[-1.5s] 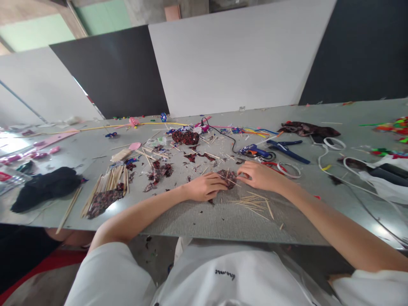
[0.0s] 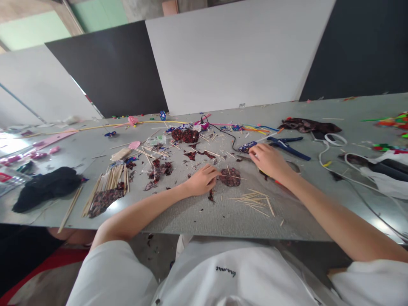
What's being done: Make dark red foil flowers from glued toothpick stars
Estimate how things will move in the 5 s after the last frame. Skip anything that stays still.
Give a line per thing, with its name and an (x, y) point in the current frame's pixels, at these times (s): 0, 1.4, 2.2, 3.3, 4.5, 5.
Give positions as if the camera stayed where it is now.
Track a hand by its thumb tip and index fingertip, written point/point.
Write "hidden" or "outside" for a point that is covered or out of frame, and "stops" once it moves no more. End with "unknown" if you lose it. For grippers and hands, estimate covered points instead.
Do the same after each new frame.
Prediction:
blue hot glue gun: (252, 148) (260, 139) (242, 160) stops
left hand: (214, 179)/(223, 176) (220, 189)/(232, 183) (219, 190)/(231, 188) stops
right hand: (251, 155)/(248, 154) (259, 149)/(263, 147) (247, 163)/(248, 157) (247, 163)/(248, 158) stops

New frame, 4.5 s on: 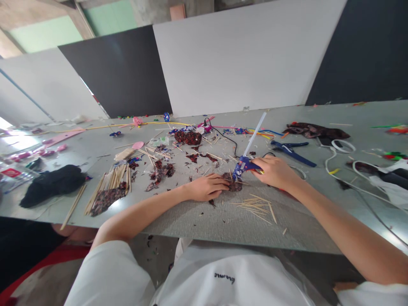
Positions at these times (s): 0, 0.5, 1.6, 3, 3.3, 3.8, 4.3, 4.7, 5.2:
blue hot glue gun: (245, 166) (245, 166) (243, 169) (251, 161) (266, 145) (262, 155) stops
wooden toothpick: hidden hidden hidden hidden hidden hidden (251, 198) (252, 194) (256, 180)
right hand: (252, 169)/(251, 165) (252, 169)/(250, 165) (250, 171)/(248, 169) (256, 167)/(257, 164) (265, 152)/(270, 153) (262, 154)/(275, 151) (257, 194)/(258, 195) (258, 191)/(262, 195) (252, 180)/(248, 178)

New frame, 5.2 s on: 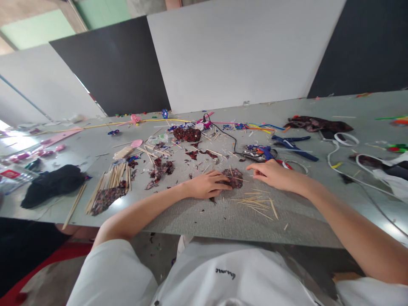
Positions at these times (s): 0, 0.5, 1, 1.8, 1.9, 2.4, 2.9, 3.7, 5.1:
wooden toothpick: (257, 176) (247, 171) (232, 174) (232, 174) (232, 174) (232, 175) (232, 175) (232, 178) (233, 179)
right hand: (253, 176)/(248, 174) (244, 170)/(244, 172) (238, 175)/(235, 176) (239, 175)/(236, 176) (239, 175)/(236, 176) (238, 176)/(235, 177) (239, 177)/(235, 178) (239, 188)/(238, 187) (241, 189)/(242, 193)

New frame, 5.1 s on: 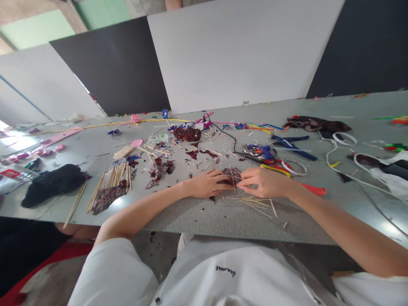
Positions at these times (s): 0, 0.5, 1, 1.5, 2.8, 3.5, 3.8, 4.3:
right hand: (241, 188)/(242, 191) (240, 192)/(237, 195) (241, 192)/(238, 195) (241, 193)/(237, 195) (238, 185)/(234, 186) (238, 184)/(241, 189) (238, 185)/(235, 187) (238, 184)/(235, 187)

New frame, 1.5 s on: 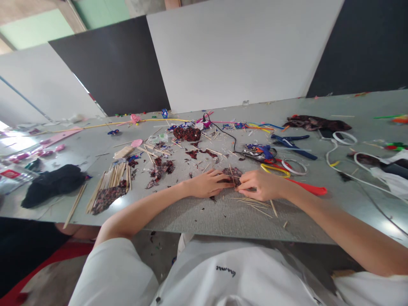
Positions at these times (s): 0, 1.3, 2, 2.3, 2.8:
right hand: (241, 192)/(238, 195) (238, 184)/(234, 186) (238, 184)/(241, 188) (238, 185)/(235, 187) (238, 183)/(235, 186)

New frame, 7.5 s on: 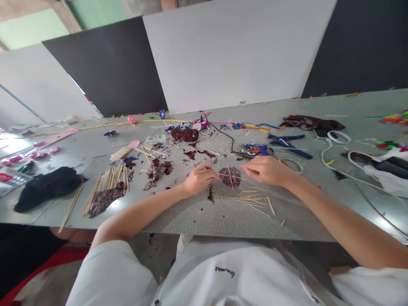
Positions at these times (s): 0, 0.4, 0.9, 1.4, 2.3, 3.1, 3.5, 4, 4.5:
blue hot glue gun: (257, 150) (257, 151) (259, 146) (277, 128) (245, 160) stops
left hand: (217, 178)/(219, 180) (216, 177)/(219, 180) (214, 175)/(224, 171) (216, 179)/(226, 178) (218, 183)/(228, 182) stops
right hand: (246, 171)/(241, 173) (264, 148)/(270, 155) (263, 148)/(265, 155) (274, 139)/(278, 137) (250, 164)/(248, 159) (249, 164)/(246, 162) stops

